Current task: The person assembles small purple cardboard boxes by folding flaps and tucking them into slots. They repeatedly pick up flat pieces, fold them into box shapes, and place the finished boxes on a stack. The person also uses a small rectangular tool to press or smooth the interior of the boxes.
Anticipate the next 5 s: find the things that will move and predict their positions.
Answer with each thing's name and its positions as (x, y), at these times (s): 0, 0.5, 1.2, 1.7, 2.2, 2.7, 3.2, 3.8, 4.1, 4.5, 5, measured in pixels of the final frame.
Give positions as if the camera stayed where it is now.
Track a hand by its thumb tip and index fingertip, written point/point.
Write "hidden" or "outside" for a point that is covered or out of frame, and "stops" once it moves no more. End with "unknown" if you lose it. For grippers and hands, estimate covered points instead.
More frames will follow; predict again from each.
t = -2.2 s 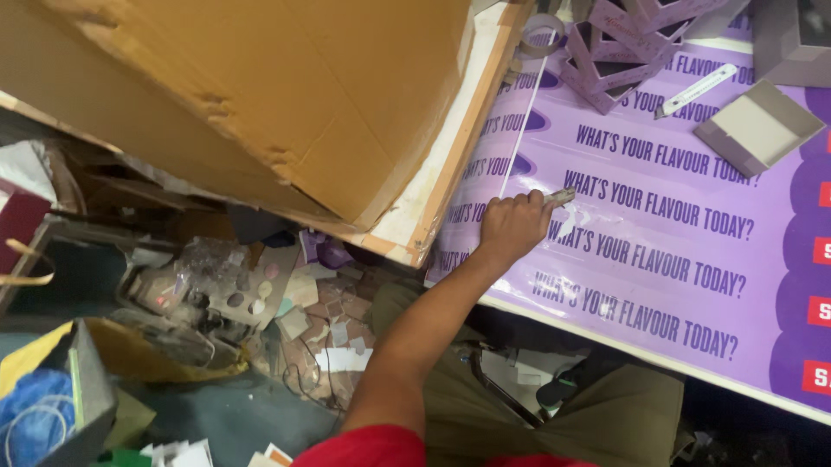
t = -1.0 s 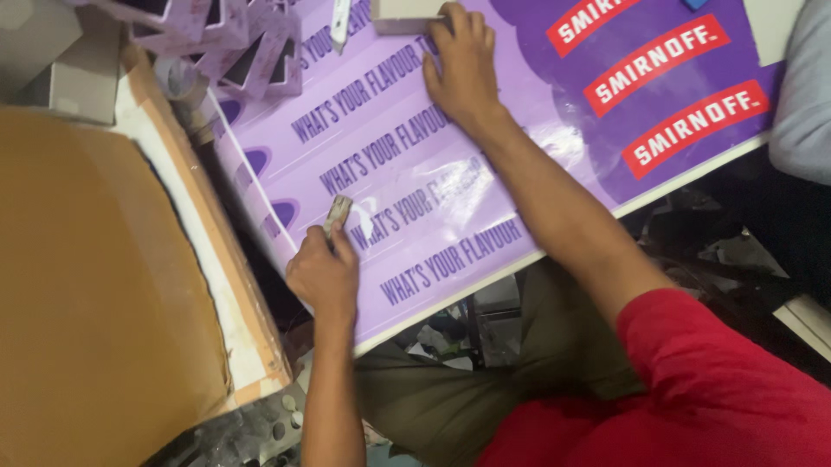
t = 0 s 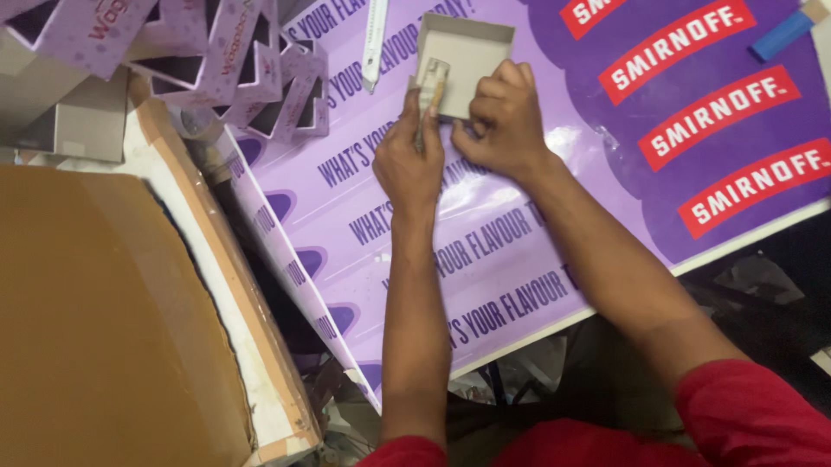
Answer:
small tape-wrapped rectangular tool: (431, 95) (429, 107) (406, 109) (423, 103) (402, 104) (417, 104) stops
left hand: (426, 108)/(408, 85) (421, 121)/(403, 99) (412, 116)/(393, 97) (420, 115)/(401, 95) (408, 117)/(391, 98) (420, 115)/(401, 95) stops

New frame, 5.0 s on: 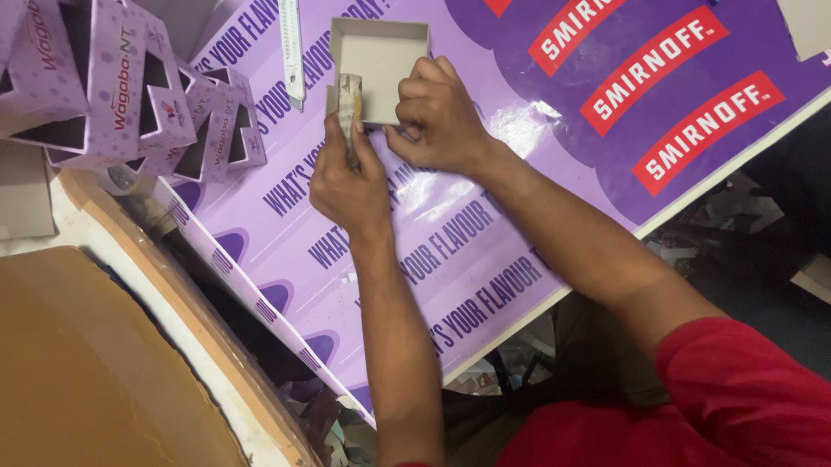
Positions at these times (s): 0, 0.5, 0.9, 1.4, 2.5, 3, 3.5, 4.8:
small tape-wrapped rectangular tool: (349, 113) (336, 116) (332, 119) (341, 116) (353, 113) (352, 108) (354, 88) (342, 106)
shallow open gray cardboard box: (379, 71) (379, 73) (381, 72) (380, 71) (382, 71) (382, 71) (386, 65) (358, 71)
left hand: (353, 123)/(329, 109) (348, 127)/(325, 115) (347, 127)/(323, 117) (349, 125)/(327, 111) (350, 125)/(327, 111) (356, 116)/(333, 103) (361, 100)/(337, 88) (348, 116)/(328, 107)
right hand: (393, 131)/(425, 136) (393, 134)/(426, 136) (394, 133)/(428, 137) (393, 131)/(427, 136) (393, 131)/(427, 137) (396, 129)/(427, 137) (392, 117)/(424, 122) (362, 105)/(389, 123)

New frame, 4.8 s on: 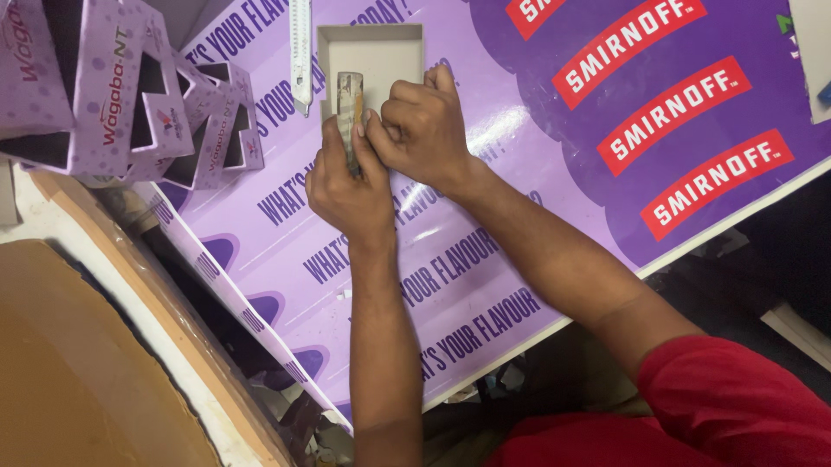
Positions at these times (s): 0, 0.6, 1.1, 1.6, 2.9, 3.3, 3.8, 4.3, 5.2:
small tape-wrapped rectangular tool: (351, 115) (350, 119) (355, 123) (353, 115) (371, 119) (367, 121) (367, 119) (367, 118) (343, 125)
left hand: (357, 127)/(335, 115) (352, 133)/(331, 121) (366, 136)/(348, 123) (377, 140)/(349, 112) (388, 150)/(376, 142) (377, 147)/(364, 128) (383, 149)/(354, 108) (376, 147)/(347, 108) (372, 139)/(333, 111)
right hand: (372, 116)/(398, 138) (368, 112)/(393, 134) (369, 107)/(393, 132) (359, 116)/(396, 137) (351, 128)/(394, 143) (348, 126)/(391, 142) (357, 118)/(394, 139) stops

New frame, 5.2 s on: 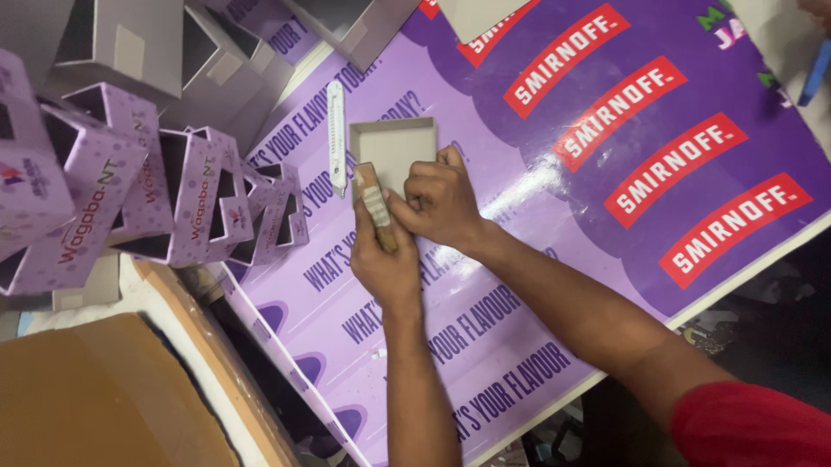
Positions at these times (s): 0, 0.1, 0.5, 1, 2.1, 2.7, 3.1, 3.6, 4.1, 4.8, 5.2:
small tape-wrapped rectangular tool: (375, 204) (373, 204) (402, 197) (384, 203) (375, 203) (400, 197) (398, 199) (379, 203) (380, 205) (395, 203) (359, 208)
left hand: (401, 213)/(366, 193) (402, 215)/(367, 192) (415, 225)/(385, 190) (404, 219)/(373, 192) (399, 216)/(366, 194) (411, 225)/(383, 189) (407, 222)/(378, 188) (401, 217)/(369, 190) (401, 219)/(374, 189) (404, 222)/(380, 190) (381, 221)/(348, 198)

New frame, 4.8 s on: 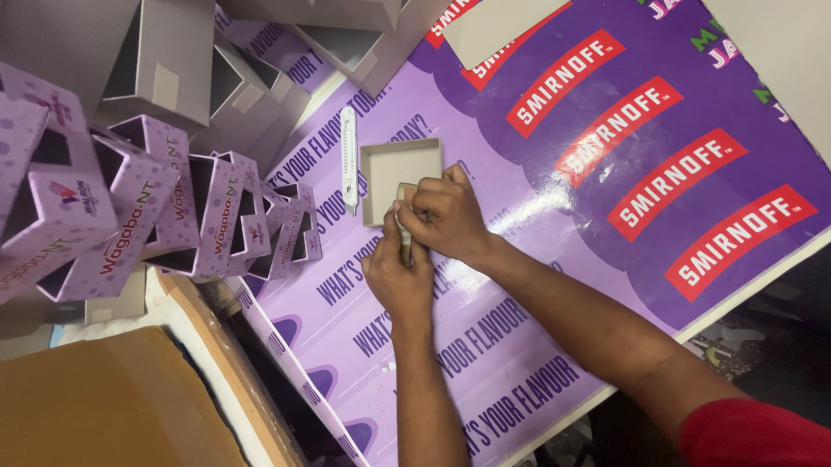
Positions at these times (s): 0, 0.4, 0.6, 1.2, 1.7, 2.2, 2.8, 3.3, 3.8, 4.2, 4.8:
small tape-wrapped rectangular tool: (405, 219) (371, 224) (406, 215) (386, 220) (373, 223) (382, 223) (385, 221) (382, 222) (392, 238) (388, 224) (370, 224)
left hand: (413, 237)/(391, 207) (391, 236)/(360, 215) (414, 238)/(391, 207) (401, 241)/(372, 207) (393, 242)/(365, 214) (396, 244)/(367, 215) (397, 241)/(370, 212) (394, 239)/(365, 212) (407, 248)/(375, 229) (403, 236)/(369, 215) (387, 236)/(356, 221)
right hand: (398, 206)/(424, 221) (398, 207)/(423, 223) (399, 208)/(423, 221) (399, 208)/(423, 223) (399, 209)/(422, 222) (400, 209)/(424, 224) (398, 211)/(424, 226) (394, 213)/(422, 226) (410, 228)/(435, 238) (403, 222)/(427, 226) (398, 221)/(424, 231)

